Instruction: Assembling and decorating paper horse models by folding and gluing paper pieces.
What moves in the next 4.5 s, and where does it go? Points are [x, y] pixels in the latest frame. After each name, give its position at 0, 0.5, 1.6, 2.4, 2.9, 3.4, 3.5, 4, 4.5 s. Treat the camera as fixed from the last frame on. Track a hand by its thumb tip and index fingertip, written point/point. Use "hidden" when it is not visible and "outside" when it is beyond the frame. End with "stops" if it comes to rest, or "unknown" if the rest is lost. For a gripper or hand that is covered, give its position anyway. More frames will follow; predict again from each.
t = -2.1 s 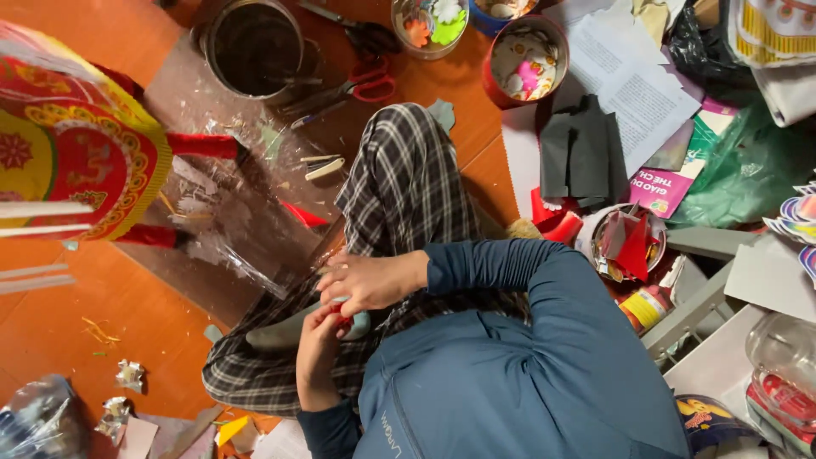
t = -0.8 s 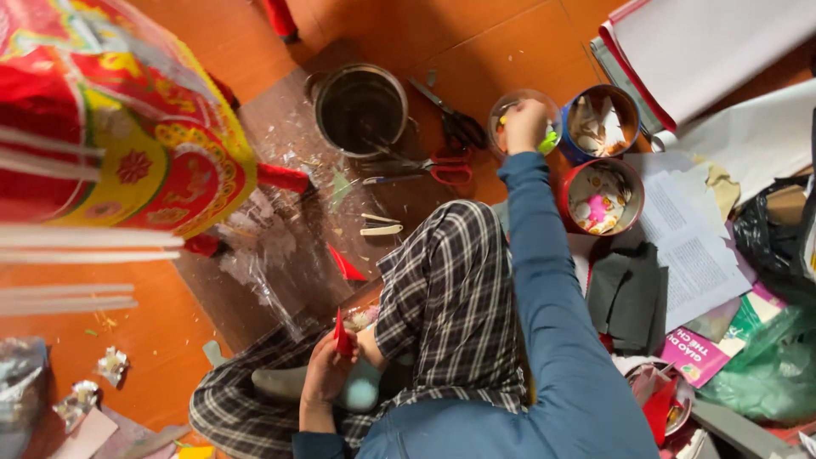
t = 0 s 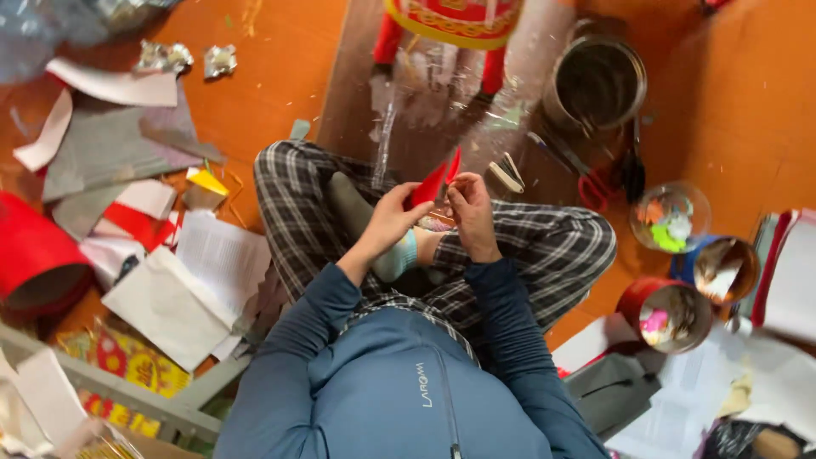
red folded paper horse ear: [428, 187] [434, 190] [426, 179] [448, 161] [451, 152] [438, 159] [438, 160] [428, 161] [428, 168]
small gold paper trim strip: [441, 215] [437, 192] hidden hidden hidden hidden hidden hidden hidden
left hand: [436, 208]/[427, 188] [432, 201]/[429, 195] [416, 188]/[419, 181] [441, 165]/[443, 159] [441, 169]/[438, 161] [428, 163]/[434, 165] [429, 174]/[434, 174] [408, 195]/[406, 192] [407, 198]/[406, 188]
right hand: [447, 188]/[453, 179] [429, 188]/[432, 188] [482, 153]/[471, 152] [449, 166]/[449, 164] [438, 172]/[439, 169] [435, 173]/[431, 160] [436, 175]/[434, 156] [539, 96]/[569, 69] [539, 77]/[555, 74]

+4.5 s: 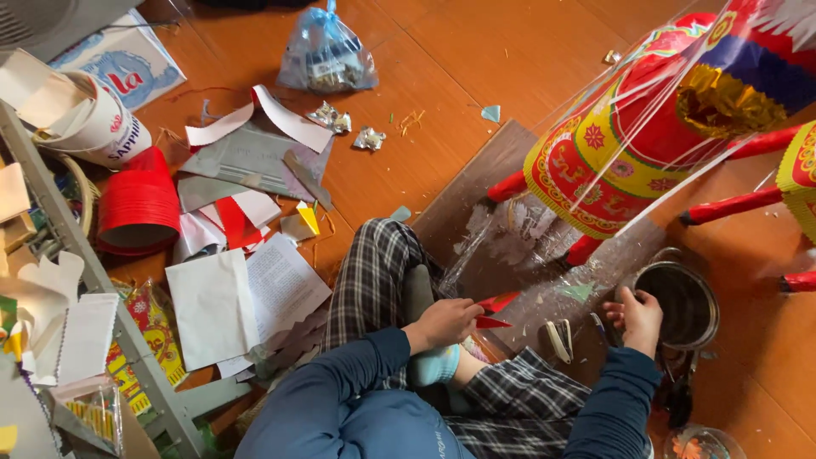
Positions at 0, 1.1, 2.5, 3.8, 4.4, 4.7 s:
red folded paper horse ear: [491, 323] [477, 322] [483, 293] [474, 275] [473, 271] [494, 292]
small gold paper trim strip: hidden hidden hidden hidden [723, 407] [565, 304]
left hand: [475, 320]/[478, 311] [479, 321]/[477, 332] [491, 279]/[494, 284] [476, 259]/[482, 275] [471, 269]/[479, 271] [493, 290]/[503, 292]
right hand: [625, 283]/[637, 287] [484, 343]/[480, 330] [567, 325]/[575, 310] [680, 417]/[675, 407] [697, 417]/[727, 411] [569, 330]/[581, 323]

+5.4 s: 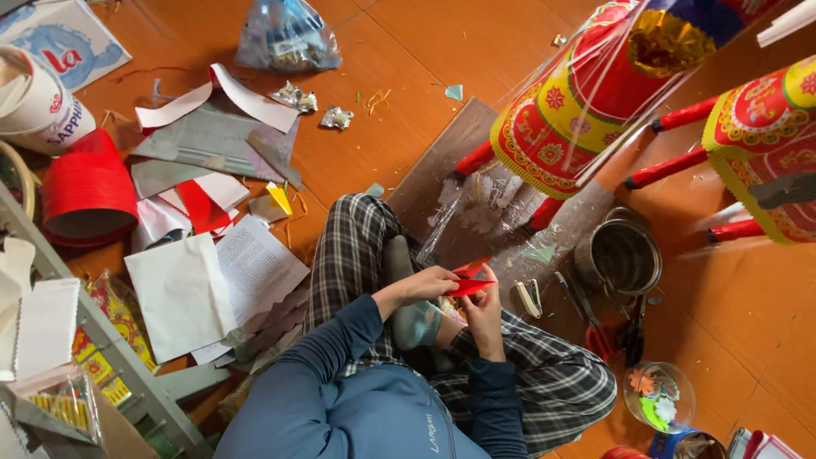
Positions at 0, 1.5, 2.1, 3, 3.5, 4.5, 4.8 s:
red folded paper horse ear: [468, 287] [464, 273] [472, 282] [464, 286] [490, 297] [460, 266] [482, 276]
small gold paper trim strip: [462, 300] [479, 282] [476, 292] [472, 305] [493, 295] hidden hidden
left hand: [459, 289]/[460, 296] [463, 289]/[464, 270] [462, 289]/[466, 286] [458, 293]/[460, 290] [478, 312]/[498, 305] [456, 296]/[463, 283] [489, 289]/[483, 290]
right hand: [457, 293]/[489, 261] [481, 281]/[503, 269] [468, 280]/[474, 275] [477, 280]/[478, 282] [508, 285]/[505, 288] [499, 288]/[503, 283] [493, 281]/[492, 277]

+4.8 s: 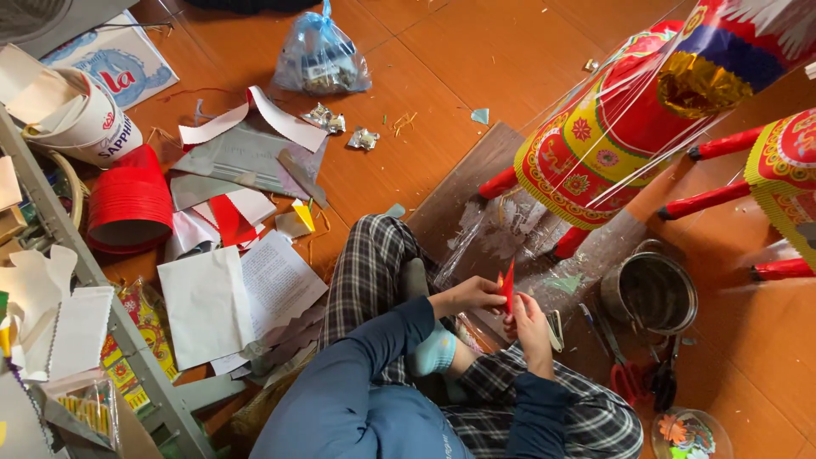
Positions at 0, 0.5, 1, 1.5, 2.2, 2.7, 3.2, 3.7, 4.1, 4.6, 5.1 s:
red folded paper horse ear: [507, 288] [498, 285] [489, 287] [490, 278] [477, 271] [480, 235] [488, 235] [491, 242] [484, 239] [479, 233] [466, 228]
red folded paper horse ear: [506, 291] [495, 287] [481, 289] [484, 279] [483, 268] [489, 233] [498, 231] [497, 237] [487, 233] [482, 228] [469, 224]
thin dark glue stick: [641, 331] [641, 331] [645, 317] [638, 309] [634, 320] [520, 296] [524, 293] [527, 290] [539, 283] [522, 286] [630, 291]
left hand: [514, 304]/[507, 305] [502, 297]/[502, 295] [488, 303]/[487, 308] [496, 292]/[493, 293] [486, 275]/[487, 277] [493, 251]/[497, 253] [501, 247]/[506, 251] [495, 251]/[497, 261] [484, 248]/[487, 254] [488, 247]/[492, 245] [473, 244]/[479, 240]
right hand: [517, 296]/[517, 293] [523, 313]/[545, 282] [655, 323]/[656, 322] [638, 333]/[642, 319] [645, 335]/[646, 321] [545, 323]/[545, 315] [552, 322]/[545, 315] [553, 314]/[553, 305] [557, 312]/[550, 306] [543, 315]/[539, 307] [615, 312]/[612, 309]

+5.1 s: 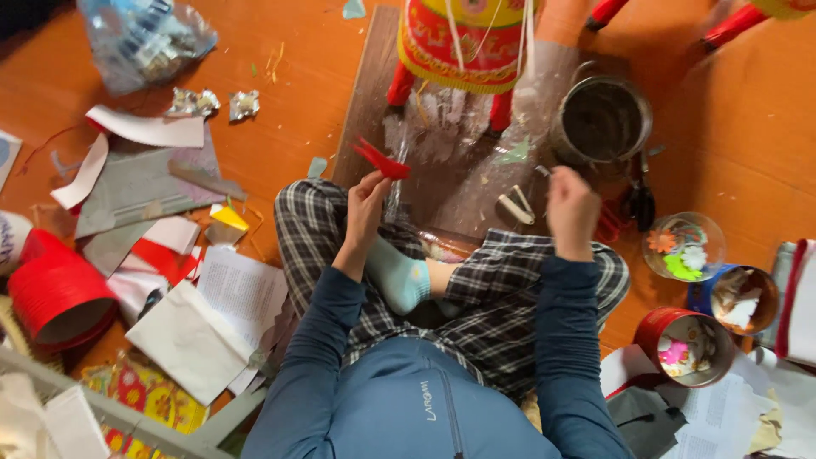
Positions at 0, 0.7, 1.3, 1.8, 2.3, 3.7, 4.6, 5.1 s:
red folded paper horse ear: [385, 161] [459, 170] outside outside outside outside outside outside
red folded paper horse ear: [377, 162] [442, 162] outside outside outside outside outside outside
thin dark glue stick: [562, 153] [578, 184] stops
left hand: [391, 181]/[396, 173] [450, 206]/[450, 199] outside outside outside outside outside outside
right hand: [555, 181]/[552, 179] [451, 205]/[446, 188] outside outside outside outside outside outside

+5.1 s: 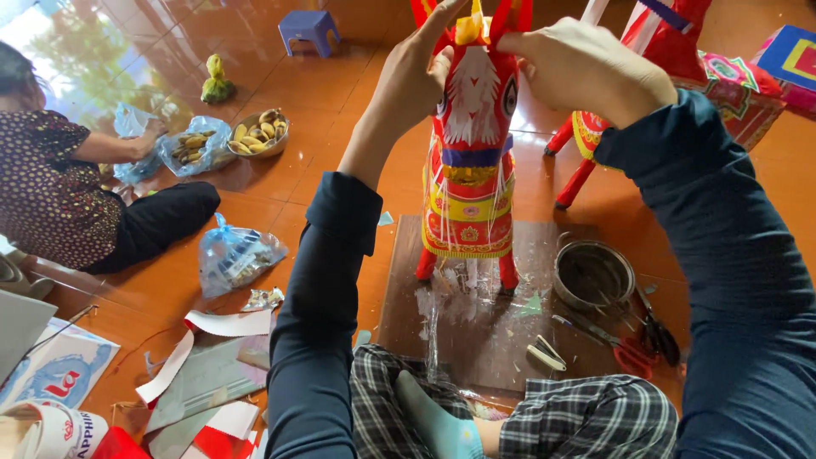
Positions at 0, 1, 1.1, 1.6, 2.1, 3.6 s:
left hand: [444, 57]/outside [441, 32]/[446, 18] [445, 22]/[444, 1] [483, 16]/outside [377, 100]/[344, 71] [455, 188]/[461, 193]
right hand: [535, 66]/[503, 48] [528, 65]/[498, 50] [531, 66]/[501, 48] [524, 72]/[480, 52] [591, 209]/[589, 204] [531, 387]/[522, 376]

